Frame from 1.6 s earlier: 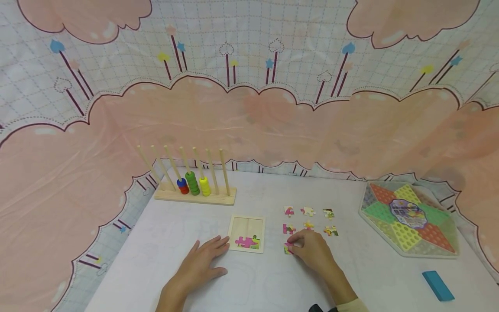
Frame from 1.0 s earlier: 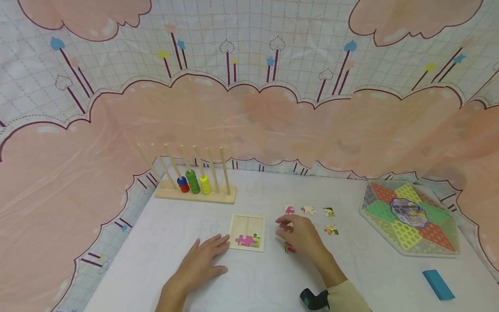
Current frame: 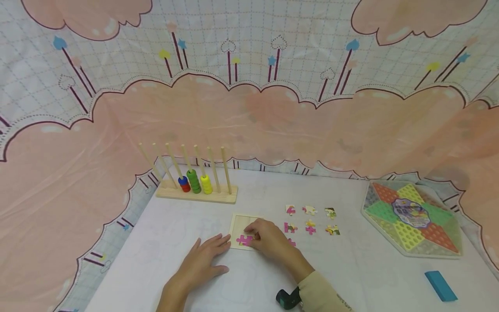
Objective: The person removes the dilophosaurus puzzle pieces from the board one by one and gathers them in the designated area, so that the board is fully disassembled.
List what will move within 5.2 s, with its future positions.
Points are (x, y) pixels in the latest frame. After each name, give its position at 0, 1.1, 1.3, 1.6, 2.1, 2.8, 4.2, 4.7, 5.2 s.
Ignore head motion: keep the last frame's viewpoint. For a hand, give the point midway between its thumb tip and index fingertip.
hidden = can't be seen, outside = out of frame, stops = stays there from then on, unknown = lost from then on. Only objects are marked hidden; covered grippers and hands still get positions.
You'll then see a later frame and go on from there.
pink jigsaw piece: (245, 240) (244, 240) (244, 240) (244, 240) (244, 240) (247, 231) (311, 242) stops
right hand: (241, 238) (241, 241) (241, 241) (241, 241) (240, 240) (243, 230) (307, 241) (307, 246) (306, 245)

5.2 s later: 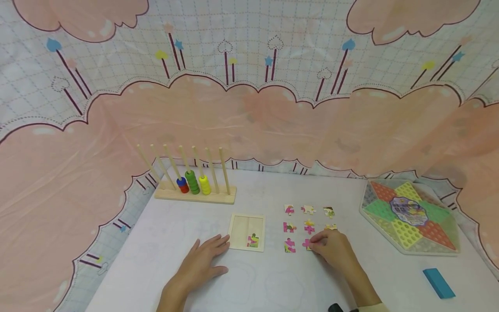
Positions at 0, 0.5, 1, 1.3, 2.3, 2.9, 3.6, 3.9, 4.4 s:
green, yellow and pink jigsaw corner piece: (253, 240) (253, 240) (253, 240) (253, 240) (253, 240) (254, 239) (253, 239) (254, 238) (260, 229)
right hand: (304, 244) (305, 245) (304, 245) (303, 240) (248, 237) (245, 242) (245, 241) (244, 242) (249, 231)

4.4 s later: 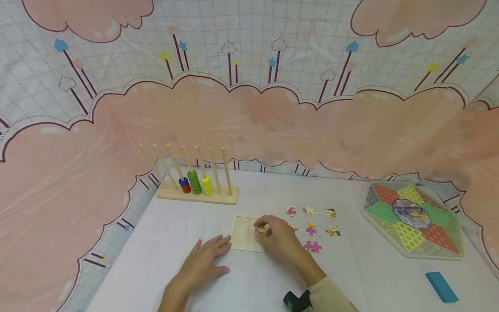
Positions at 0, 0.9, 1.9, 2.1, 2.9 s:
green, yellow and pink jigsaw corner piece: (262, 230) (321, 223) (338, 248) stops
right hand: (251, 232) (312, 224) (332, 248) stops

